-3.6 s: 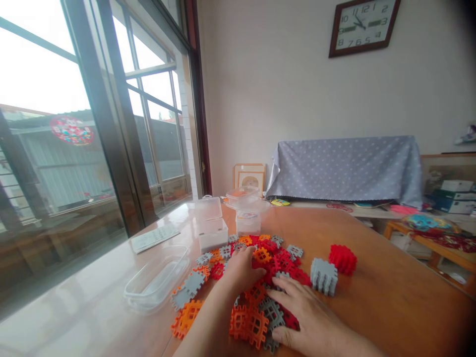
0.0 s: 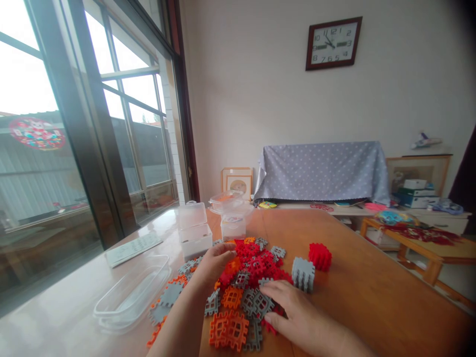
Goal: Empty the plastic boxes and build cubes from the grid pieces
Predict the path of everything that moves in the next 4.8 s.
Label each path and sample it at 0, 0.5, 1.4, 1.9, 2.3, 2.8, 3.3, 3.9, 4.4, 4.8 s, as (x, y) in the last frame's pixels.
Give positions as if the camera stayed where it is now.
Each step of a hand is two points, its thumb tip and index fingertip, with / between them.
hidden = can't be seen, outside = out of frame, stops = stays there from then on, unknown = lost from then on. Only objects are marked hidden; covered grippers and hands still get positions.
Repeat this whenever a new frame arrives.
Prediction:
left hand: (237, 253)/(238, 248) (225, 259)/(216, 260) (237, 250)/(236, 254) (257, 264)/(260, 263) (275, 282)/(279, 271) (281, 251)/(282, 248) (279, 266)/(282, 262) (273, 245)/(270, 237) (271, 246)/(266, 240) (272, 242)/(261, 244)
right hand: (270, 316)/(259, 292) (269, 317)/(260, 291) (268, 311)/(257, 288) (334, 244)/(329, 258) (349, 238)/(342, 252) (344, 238)/(335, 251) (340, 239)/(331, 251) (343, 238)/(334, 250) (341, 238)/(332, 251) (338, 239)/(332, 251)

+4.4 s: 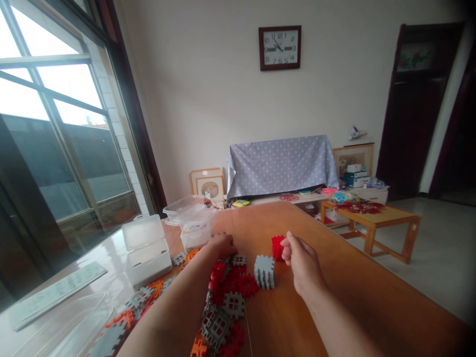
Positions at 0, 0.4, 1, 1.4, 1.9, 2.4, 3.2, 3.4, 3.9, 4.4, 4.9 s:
gray grid cube: (265, 272) (265, 272) (265, 272) (265, 272) (264, 272) (265, 268) (260, 251) (257, 245) (242, 237) (239, 238) (238, 240)
left hand: (236, 250)/(231, 244) (236, 246)/(225, 250) (208, 259)/(204, 266) (254, 294)/(252, 250) (262, 297)/(258, 244) (263, 292)/(260, 243) (259, 269)/(255, 232) (256, 261)/(252, 229) (241, 252)/(236, 229) (238, 252)/(234, 236) (232, 246)/(232, 228)
right hand: (290, 232)/(285, 246) (288, 233)/(284, 246) (288, 234)/(283, 245) (290, 233)/(284, 245) (291, 231)/(284, 245) (289, 232)/(285, 245) (287, 233)/(283, 246) (285, 233)/(282, 247) (283, 233)/(280, 248) (283, 234)/(280, 248) (299, 230)/(291, 241)

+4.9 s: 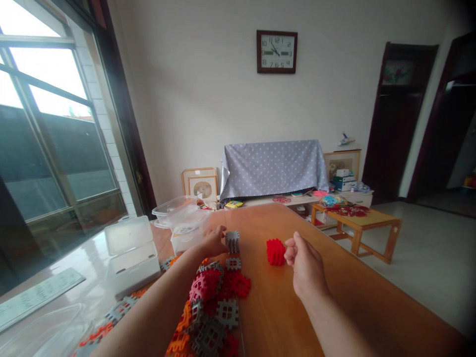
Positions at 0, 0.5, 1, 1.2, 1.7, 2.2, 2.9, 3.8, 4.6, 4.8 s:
red grid piece: (240, 286) (240, 286) (241, 283) (240, 283) (239, 278) (238, 294) (246, 301) (249, 328) (241, 324) (233, 342)
red grid piece: (229, 345) (229, 345) (229, 345) (229, 345) (229, 345) (229, 345) (229, 345) (229, 345) (231, 347) (232, 316)
left hand: (225, 250)/(226, 231) (216, 287)/(214, 260) (187, 300)/(193, 277) (183, 282)/(183, 270) (186, 288)/(184, 277) (172, 283)/(176, 285) (175, 290)/(182, 284) (200, 332)/(211, 320) outside/(228, 346) (221, 355)/(230, 313)
right hand: (296, 234)/(288, 245) (275, 242)/(270, 257) (240, 291)/(239, 279) (239, 292)/(236, 282) (239, 277)/(238, 282) (246, 289)/(247, 296) (251, 310)/(244, 297) (259, 335)/(247, 315) (251, 328)/(243, 306) (241, 296)/(238, 286)

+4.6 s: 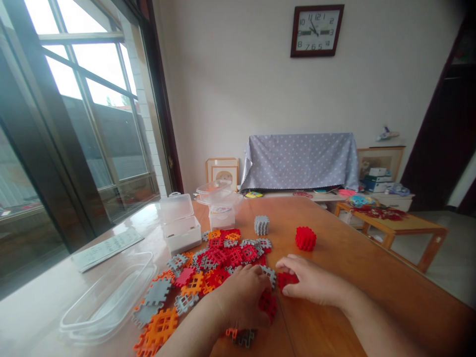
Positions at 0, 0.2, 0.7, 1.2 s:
red grid piece: (268, 302) (269, 279) (269, 262) (272, 258)
left hand: (269, 326)/(272, 297) (269, 300)/(274, 273) (271, 276)/(274, 256) (275, 263)/(261, 260)
right hand: (288, 290)/(279, 273) (282, 263)/(277, 256) (278, 260)/(274, 256) (272, 274)/(268, 244)

